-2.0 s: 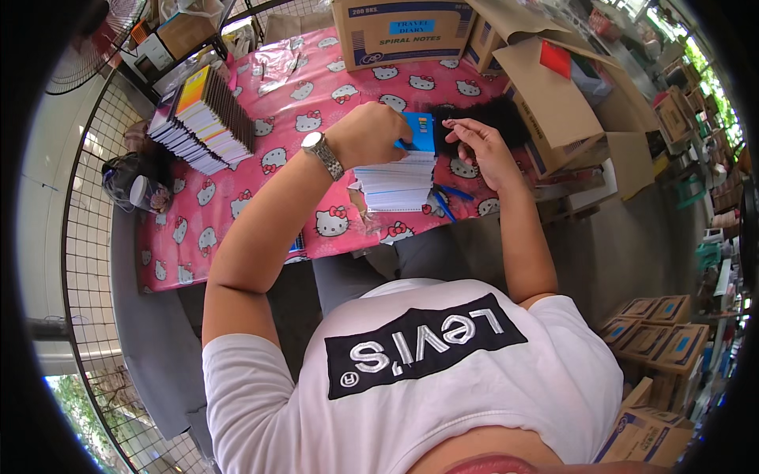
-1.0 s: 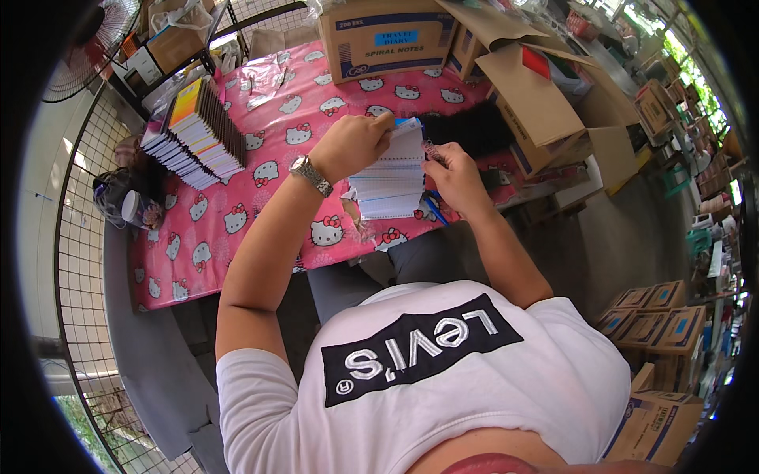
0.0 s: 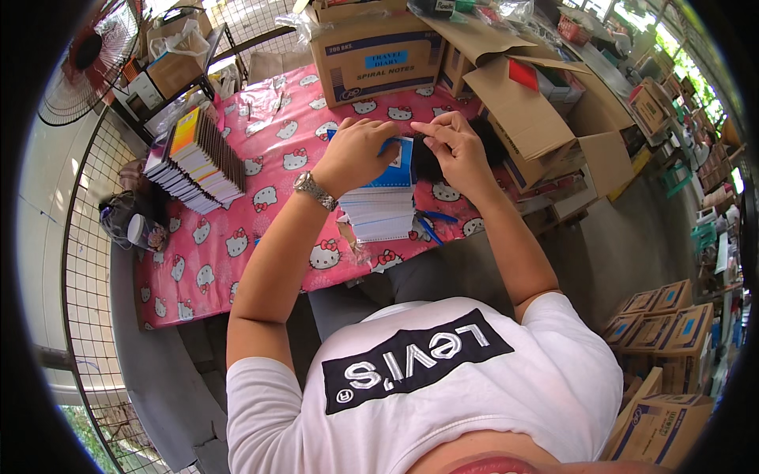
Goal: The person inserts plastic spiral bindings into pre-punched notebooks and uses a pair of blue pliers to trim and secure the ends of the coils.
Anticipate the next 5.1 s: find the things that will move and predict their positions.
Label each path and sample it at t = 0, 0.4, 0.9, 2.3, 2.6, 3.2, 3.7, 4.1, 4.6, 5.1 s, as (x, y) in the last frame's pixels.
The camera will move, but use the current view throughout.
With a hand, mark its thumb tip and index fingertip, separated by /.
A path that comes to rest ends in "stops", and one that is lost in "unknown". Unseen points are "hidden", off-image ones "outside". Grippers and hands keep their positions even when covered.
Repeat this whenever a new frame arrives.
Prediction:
blue notebook: (377, 159) (384, 160) (382, 164) (385, 159) (394, 156) (393, 143) (388, 143) (389, 143) (347, 139) (271, 262)
blue-handled pliers: (429, 223) (429, 223) (429, 223) (429, 223) (429, 223) (429, 223) (423, 223) (395, 175) (358, 214) (423, 224)
dark green pad: hidden hidden (475, 199) (398, 131) (460, 149) (478, 194) stops
black spiral coil: (429, 137) (431, 143) (433, 164) (395, 140) (399, 137) (390, 128) (390, 123) (394, 127) (369, 129) (288, 258)
left hand: (394, 147)/(394, 136) (403, 147)/(405, 135) (405, 162)/(406, 150) (369, 147)/(368, 133) (366, 144)/(363, 133) (355, 141)/(355, 142) (360, 140)/(357, 139) (376, 153)/(370, 142) (345, 167)/(345, 146) (268, 232)/(268, 231)
right hand: (428, 137)/(415, 125) (429, 148)/(421, 136) (464, 126)/(451, 125) (412, 116)/(392, 113) (453, 156)/(457, 155) (527, 85)/(525, 75) (422, 225)/(428, 208) (408, 189)/(415, 151) (390, 194)/(379, 180) (421, 191)/(425, 185)

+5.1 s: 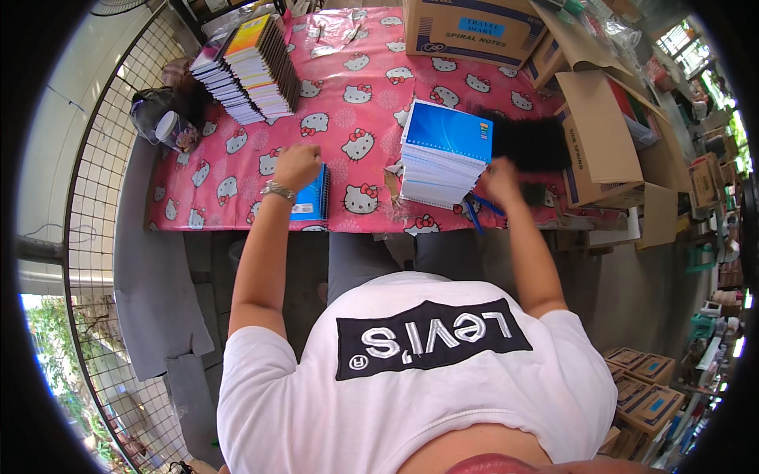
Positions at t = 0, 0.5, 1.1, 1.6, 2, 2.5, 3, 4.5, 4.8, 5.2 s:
blue notebook: (307, 190) (310, 188) (322, 176) stops
blue notebook: (448, 132) (448, 132) (468, 134) (469, 136) (468, 136) (480, 129) (481, 128) (492, 136) (494, 136) (485, 134)
dark green pad: (533, 193) (533, 193) (533, 193) (533, 193) (533, 193) (533, 193) (533, 193) (533, 193) (533, 193) (555, 132)
black spiral coil: hidden hidden hidden hidden hidden (497, 92) (486, 181) (516, 134) (523, 156) (520, 150)
left hand: (313, 158)/(313, 157) (310, 188)/(301, 166) (456, 164)/(462, 150) (456, 161)/(464, 150) (456, 159)/(460, 149) (468, 153)/(480, 138) (476, 122)/(489, 110) (495, 137)/(495, 118) (499, 134)/(503, 122) (477, 130)/(470, 108)
right hand: (480, 171)/(486, 166) (534, 145)/(539, 143) (478, 132)/(479, 119) (478, 132)/(485, 120) (480, 131)/(486, 123) (486, 115)/(481, 100) (504, 154)/(506, 132) (519, 137)/(518, 114) (550, 143)/(540, 146) (566, 138)/(545, 120)

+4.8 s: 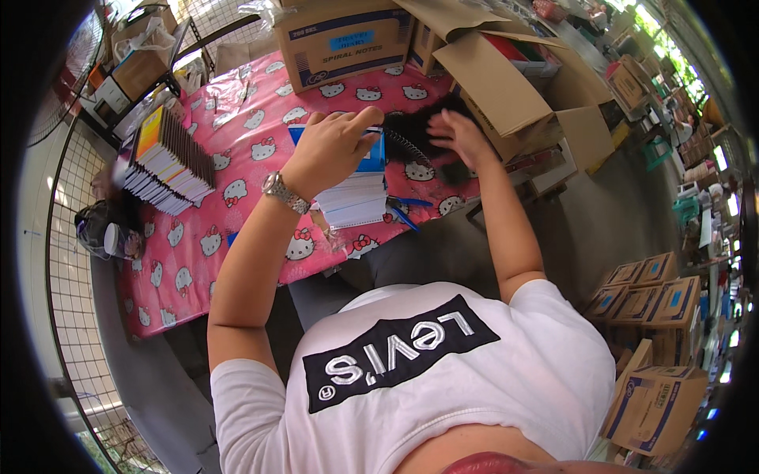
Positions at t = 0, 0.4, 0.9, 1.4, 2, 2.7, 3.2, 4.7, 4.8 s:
blue notebook: (340, 148) (342, 149) (343, 148) (351, 141) (352, 143) (349, 144) (363, 143) (355, 148) (353, 147)
dark green pad: (455, 173) (432, 105) (405, 103) (418, 172) (427, 185) (427, 185) (427, 185) (368, 113) (365, 117)
black spiral coil: (404, 143) (402, 139) (395, 134) (416, 123) (393, 123) (387, 130) (426, 137) (365, 132) (364, 129)
left hand: (373, 136)/(373, 123) (355, 141)/(341, 125) (360, 144)/(349, 125) (355, 137)/(350, 121) (358, 138)/(351, 122) (356, 138)/(350, 125) (371, 138)/(364, 122) (337, 136)/(330, 124) (334, 137)/(328, 126)
right hand: (438, 116)/(432, 124) (445, 106)/(420, 99) (409, 101)/(376, 106) (417, 188)/(428, 173) (385, 131)/(394, 114) (377, 133)/(390, 122) (422, 161)/(436, 159) (381, 104)/(364, 105) (376, 113)/(365, 112)

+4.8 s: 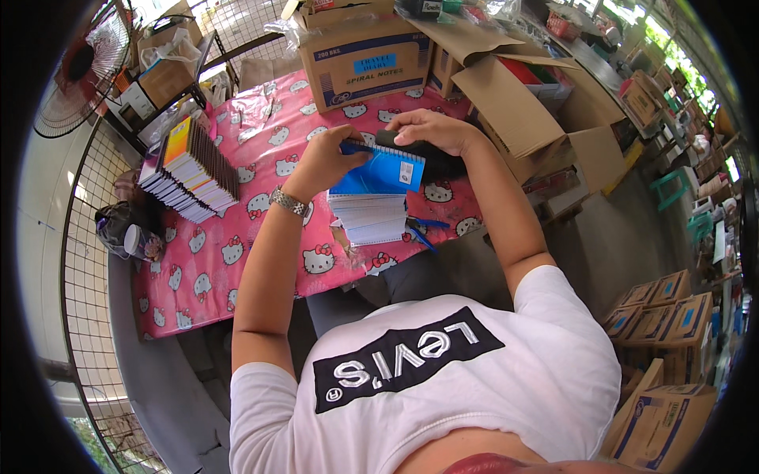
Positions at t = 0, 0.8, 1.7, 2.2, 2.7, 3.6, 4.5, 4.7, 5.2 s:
blue notebook: (382, 167) (376, 150) (356, 139) (293, 160) (261, 249) stops
blue notebook: (356, 187) (356, 187) (356, 187) (356, 187) (356, 187) (377, 171) (367, 142) (369, 157) (371, 162)
blue-handled pliers: (421, 230) (431, 221) (374, 190) (411, 173) (432, 224) stops
dark green pad: (394, 139) (478, 196) (478, 196) (478, 196) (478, 196) (478, 196) (478, 196) hidden hidden
black spiral coil: (391, 150) (387, 129) (368, 128) (292, 146) (282, 258) stops
left hand: (364, 156)/(358, 145) (362, 147)/(358, 144) (340, 166)/(340, 145) (274, 190)/(269, 181) (260, 284)/(251, 285) (382, 203)/(390, 185) (380, 141)/(382, 125) (384, 154)/(390, 137) (392, 157)/(392, 149)
right hand: (404, 136)/(394, 134) (431, 227)/(436, 206) (379, 204)/(378, 166) (408, 181)/(408, 156) (453, 148)/(461, 141) (434, 189)/(433, 171) (410, 148)/(405, 135) (422, 139)/(412, 136) (410, 153)/(406, 140)

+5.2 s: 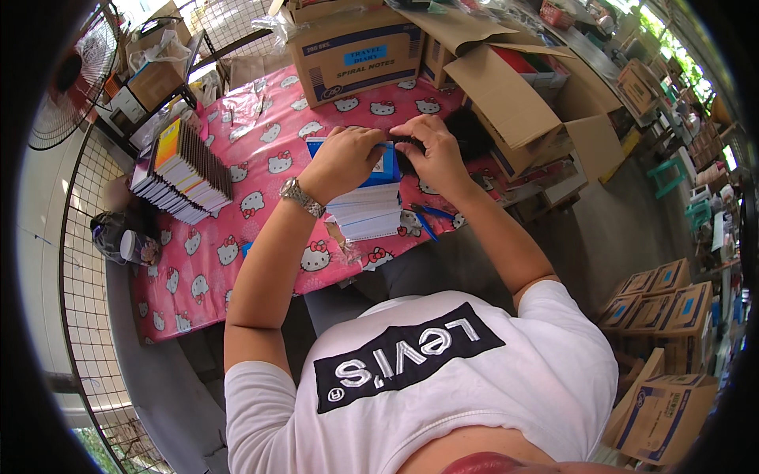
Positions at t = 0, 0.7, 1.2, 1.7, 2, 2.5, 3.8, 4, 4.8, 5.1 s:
blue notebook: (356, 160) (353, 166) (353, 164) (357, 164) (360, 162) (366, 162) (369, 139) (367, 138) (259, 263) (264, 263)
blue-handled pliers: (426, 217) (426, 217) (426, 217) (426, 217) (426, 217) (426, 217) (365, 173) (357, 176) (425, 204) (421, 222)
dark green pad: hidden hidden (435, 158) (399, 126) (387, 132) (375, 122) (457, 180) stops
black spiral coil: (401, 140) (395, 155) (409, 159) (401, 151) (391, 146) (374, 146) (366, 126) (365, 126) (277, 259) (280, 259)
left hand: (382, 151)/(382, 142) (381, 163)/(381, 145) (371, 159)/(363, 142) (366, 160)/(360, 141) (339, 153)/(334, 139) (346, 154)/(342, 140) (342, 150)/(337, 146) (341, 154)/(338, 147) (250, 214)/(248, 215) (263, 254)/(251, 235)
right hand: (400, 146)/(396, 133) (398, 154)/(397, 142) (438, 164)/(437, 155) (403, 138)/(382, 131) (393, 137)/(375, 130) (386, 129)/(364, 125) (378, 192)/(382, 151) (371, 189)/(370, 150) (425, 208)/(428, 191) (437, 151)/(443, 144)

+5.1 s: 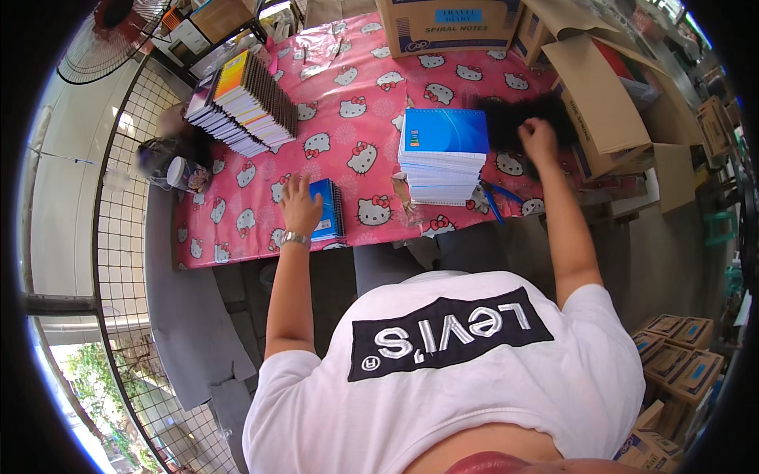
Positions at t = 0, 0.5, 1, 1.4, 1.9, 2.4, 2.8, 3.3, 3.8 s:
black spiral coil: hidden hidden (492, 170) (490, 163) (491, 164) (487, 176) (486, 154) (481, 149) (479, 155)
stack of unbound blue notebooks: (444, 146) (444, 146) (445, 145) (445, 140) (443, 140) (439, 136) (423, 129) (424, 130) (417, 131)
left hand: (319, 200)/(309, 178) (319, 196)/(306, 180) (472, 115)/(449, 107) (463, 119)/(453, 123) (463, 118)/(454, 121) (458, 109)/(454, 115) (431, 94)/(433, 104) (426, 95)/(432, 100) (408, 90)/(416, 96)
right hand: (518, 130)/(525, 124) (542, 110)/(543, 102) (477, 178)/(491, 120) (471, 172)/(485, 120) (475, 176)/(487, 116) (477, 168)/(486, 131) (470, 126)/(480, 106) (474, 125)/(470, 126) (475, 165)/(474, 142)

